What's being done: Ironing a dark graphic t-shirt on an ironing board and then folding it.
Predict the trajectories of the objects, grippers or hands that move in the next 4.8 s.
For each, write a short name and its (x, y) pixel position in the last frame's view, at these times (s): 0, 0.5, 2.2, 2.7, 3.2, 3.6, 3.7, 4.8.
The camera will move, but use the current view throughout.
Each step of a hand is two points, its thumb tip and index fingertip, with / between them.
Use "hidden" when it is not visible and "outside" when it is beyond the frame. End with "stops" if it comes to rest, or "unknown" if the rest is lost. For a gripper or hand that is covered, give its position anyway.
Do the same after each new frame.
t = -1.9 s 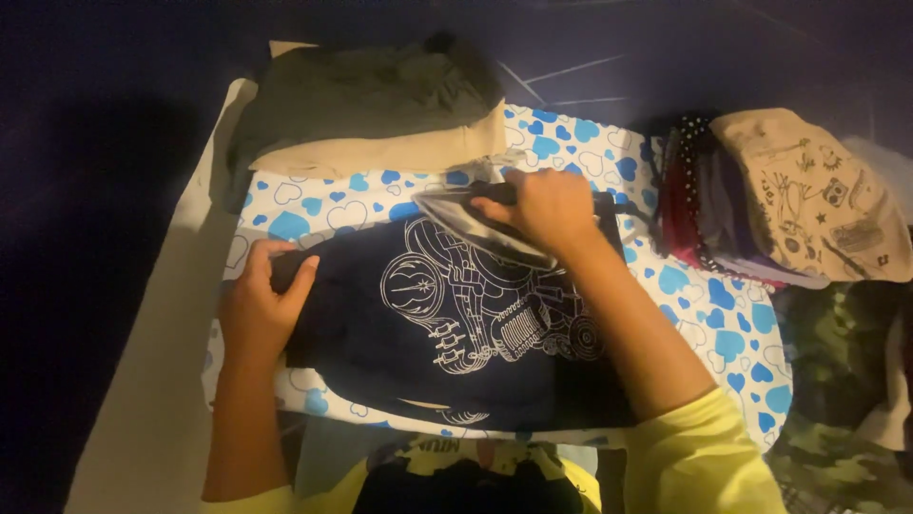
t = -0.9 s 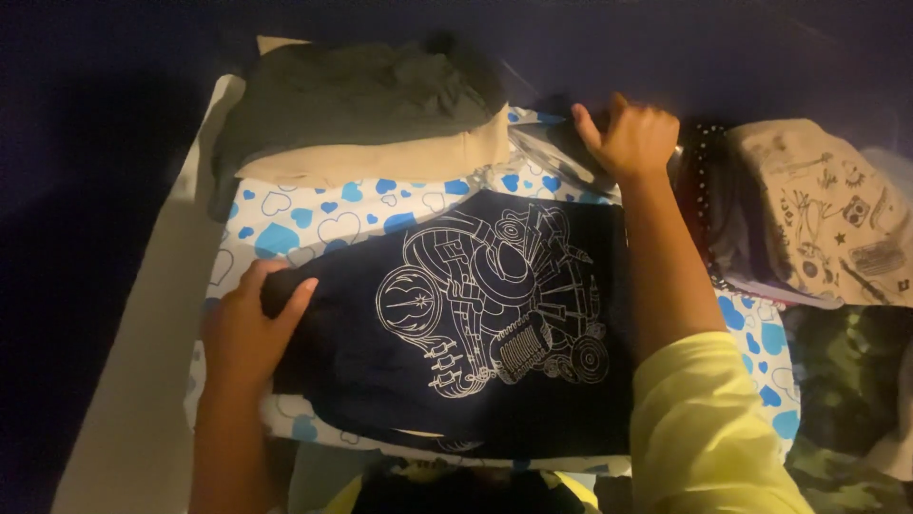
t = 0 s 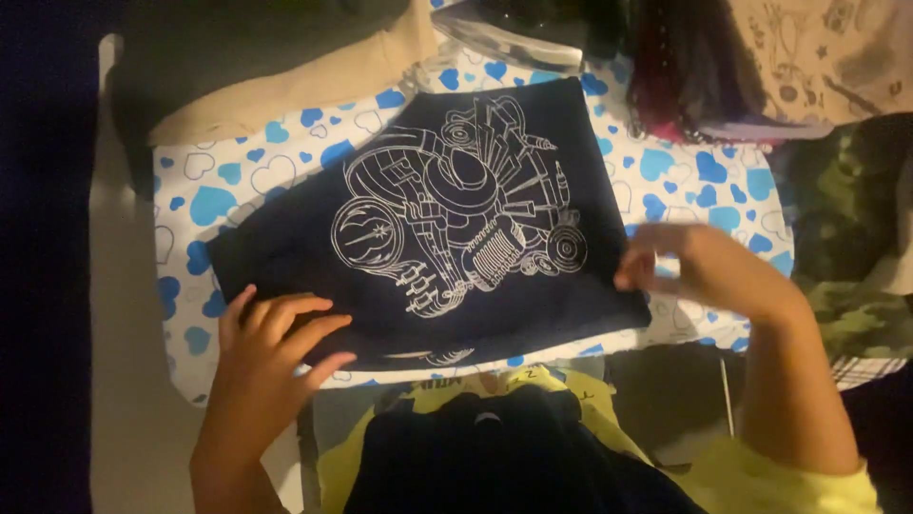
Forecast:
black and silver iron: (521, 29) (521, 29) (521, 29) (521, 29) (521, 29) (532, 23) (526, 25) (403, 174)
navy garment with white graphic: (442, 236) (447, 264) (587, 492) (472, 256) (469, 234) (471, 233) (471, 238) (453, 225)
left hand: (347, 363)/(347, 323) (327, 328)/(326, 319) unknown
right hand: (624, 287)/(621, 277) (664, 298)/(658, 291) outside (548, 209)/(566, 155) (530, 181)/(543, 121) (535, 1)/outside outside (363, 164)/(406, 132)

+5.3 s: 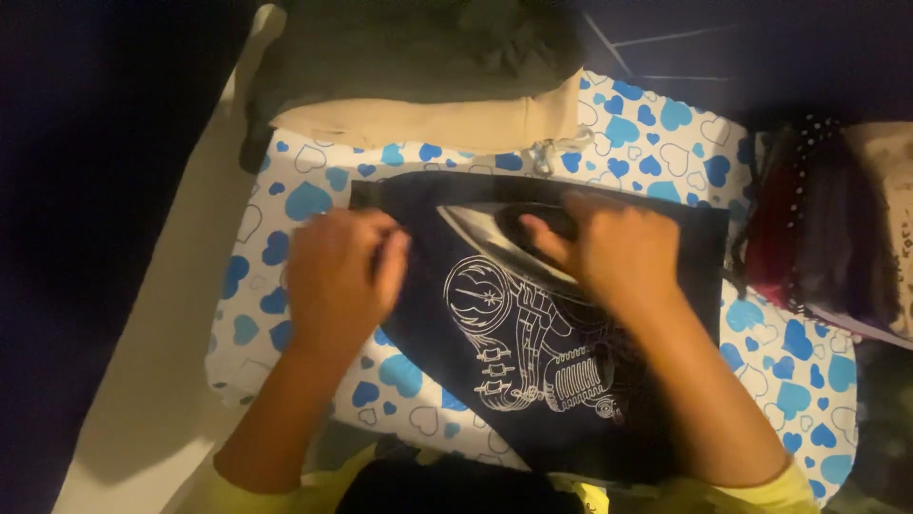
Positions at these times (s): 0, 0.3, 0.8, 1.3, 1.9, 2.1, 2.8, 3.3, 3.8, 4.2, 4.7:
black and silver iron: (539, 246) (618, 252) (620, 258) (607, 323) (553, 364) (500, 326) (590, 296) (636, 412) (616, 378) (611, 377) (594, 314)
navy garment with white graphic: (549, 307) (542, 300) (542, 303) (535, 304) (535, 310) (529, 324) (523, 317) (528, 319) stops
left hand: (407, 233)/(395, 236) (548, 365)/(574, 354) (562, 431)/(620, 388) (522, 467)/(573, 472) (349, 284)/(324, 280) (318, 277)/(313, 288) (310, 271)/(311, 286) (352, 236)/(326, 229) (337, 201)/(330, 205) (341, 197)/(329, 205) (360, 206)/(345, 203)
right hand: (529, 227)/(567, 220) (626, 227)/(661, 232) (625, 228)/(666, 232) (609, 312)/(649, 314) (532, 367)/(584, 351) (478, 320)/(535, 308) (586, 278)/(636, 283) (639, 426)/(649, 395) (609, 384)/(663, 377) (612, 388)/(652, 380) (596, 312)/(634, 307)

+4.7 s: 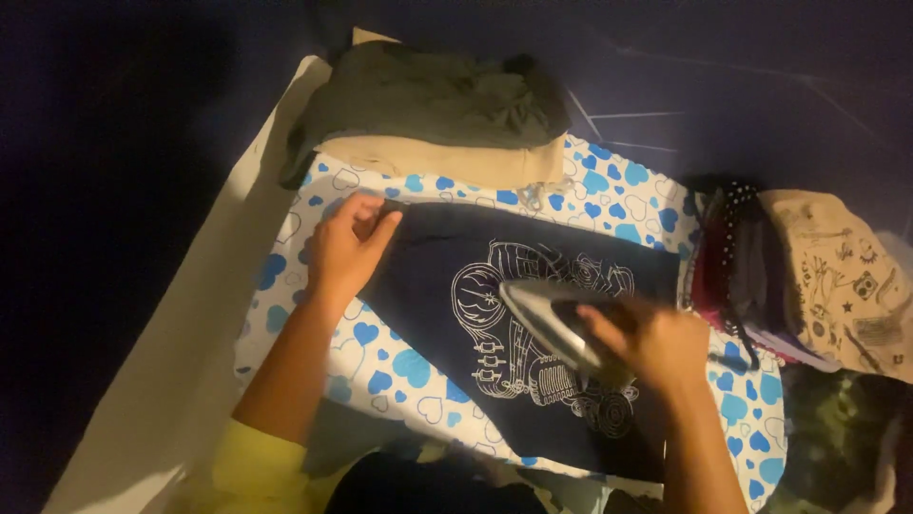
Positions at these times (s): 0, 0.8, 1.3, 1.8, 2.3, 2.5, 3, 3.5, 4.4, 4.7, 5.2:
black and silver iron: (578, 326) (570, 262) (526, 247) (569, 316) (565, 291) (497, 305) (613, 320) (607, 192) (635, 193) stops
navy garment with white graphic: (531, 326) (522, 326) (518, 323) (513, 314) (512, 316) (522, 310) (508, 309) (513, 311) (533, 307) (655, 395) (545, 311)
left hand: (397, 220)/(382, 218) (376, 213)/(365, 217) (382, 211)/(373, 211) (373, 206)/(366, 208) (372, 207)/(367, 210) (374, 207)/(364, 206) (375, 207)/(367, 205) (372, 211)/(365, 205) (373, 285)/(395, 276) (382, 253)/(402, 239) (443, 254)/(442, 224)
right hand: (582, 319)/(611, 318) (572, 253)/(598, 257) (523, 233)/(561, 248) (568, 304)/(601, 311) (570, 281)/(608, 289) (488, 305)/(523, 309) (616, 300)/(650, 313) (608, 184)/(640, 164) (655, 460)/(660, 431) outside (644, 269)/(675, 243)

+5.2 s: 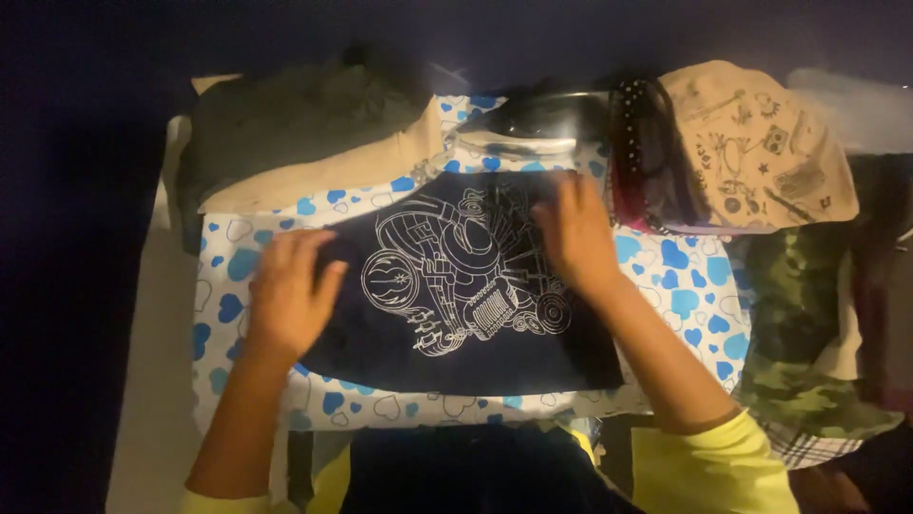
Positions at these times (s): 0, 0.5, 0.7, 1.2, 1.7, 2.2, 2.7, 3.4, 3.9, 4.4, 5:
black and silver iron: (536, 126) (536, 126) (536, 126) (536, 126) (536, 126) (536, 126) (550, 139) (502, 202) (489, 214) (377, 251) (545, 351)
navy garment with white graphic: (449, 286) (443, 284) (442, 286) (455, 280) (457, 278) (457, 286) (454, 291) (449, 293) (434, 294) (433, 303) (447, 294)
left hand: (339, 268)/(329, 240) (410, 289)/(404, 243) (481, 262)/(491, 214) (488, 236)/(495, 187) (487, 236)/(494, 188) (488, 237)/(495, 188) (433, 191)/(430, 192) (411, 209)/(400, 197) (307, 254)/(290, 249) (285, 305)/(245, 314) (298, 323)/(274, 315)
right hand: (539, 208)/(557, 173) (496, 249)/(511, 202) (498, 246)/(517, 199) (518, 235)/(539, 191) (529, 238)/(540, 193) (561, 151)/(559, 126) (540, 116)/(573, 103) (495, 197)/(529, 185) (475, 200)/(503, 185) (372, 253)/(398, 229) (538, 360)/(573, 349)

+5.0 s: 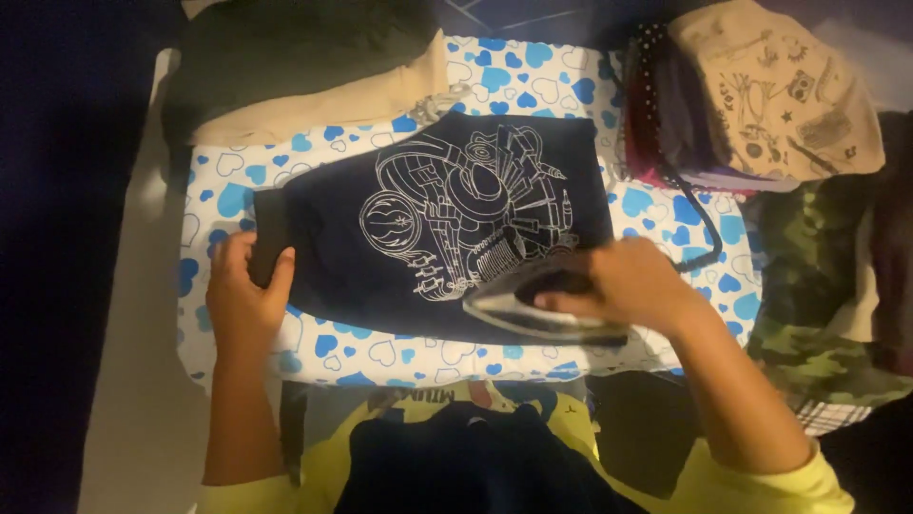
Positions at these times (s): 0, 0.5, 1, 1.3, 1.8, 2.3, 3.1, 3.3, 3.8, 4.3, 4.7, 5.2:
black and silver iron: (549, 300) (395, 283) (511, 259) (508, 241) (381, 234) (547, 178) (438, 199) (555, 182) (577, 300) (570, 295) (566, 296) (558, 293)
left hand: (290, 252)/(265, 243) (269, 248)/(260, 249) (283, 204)/(254, 218) (277, 201)/(250, 215) (273, 203)/(246, 217) (265, 195)/(240, 214) (261, 205)/(241, 206) (260, 203)/(244, 206) (276, 239)/(245, 234) (272, 227)/(254, 229) (276, 237)/(267, 232) (277, 239)/(264, 230)
right hand: (543, 300)/(580, 293) (388, 279)/(421, 260) (502, 263)/(533, 246) (503, 239)/(528, 217) (368, 223)/(402, 204) (532, 153)/(573, 145) (421, 190)/(477, 199) (531, 153)/(575, 166) (564, 312)/(586, 285) (554, 305)/(589, 282) (553, 285)/(611, 289) (552, 283)/(605, 285)

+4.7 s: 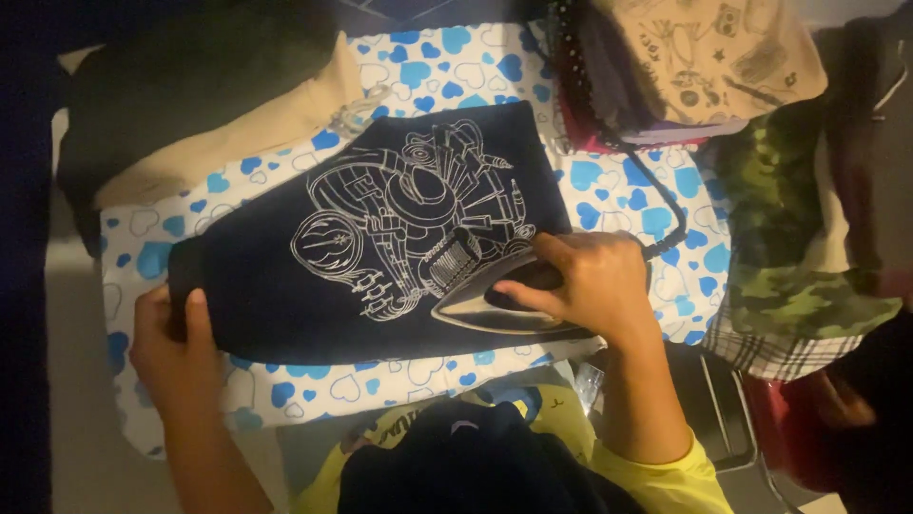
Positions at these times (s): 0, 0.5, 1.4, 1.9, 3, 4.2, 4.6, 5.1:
right hand: (498, 286)/(560, 277) (497, 283)/(555, 274) (496, 272)/(552, 268) (494, 272)/(552, 270) (495, 270)/(549, 267) (664, 258)/(760, 228) outside/(894, 259) (519, 287)/(549, 253)

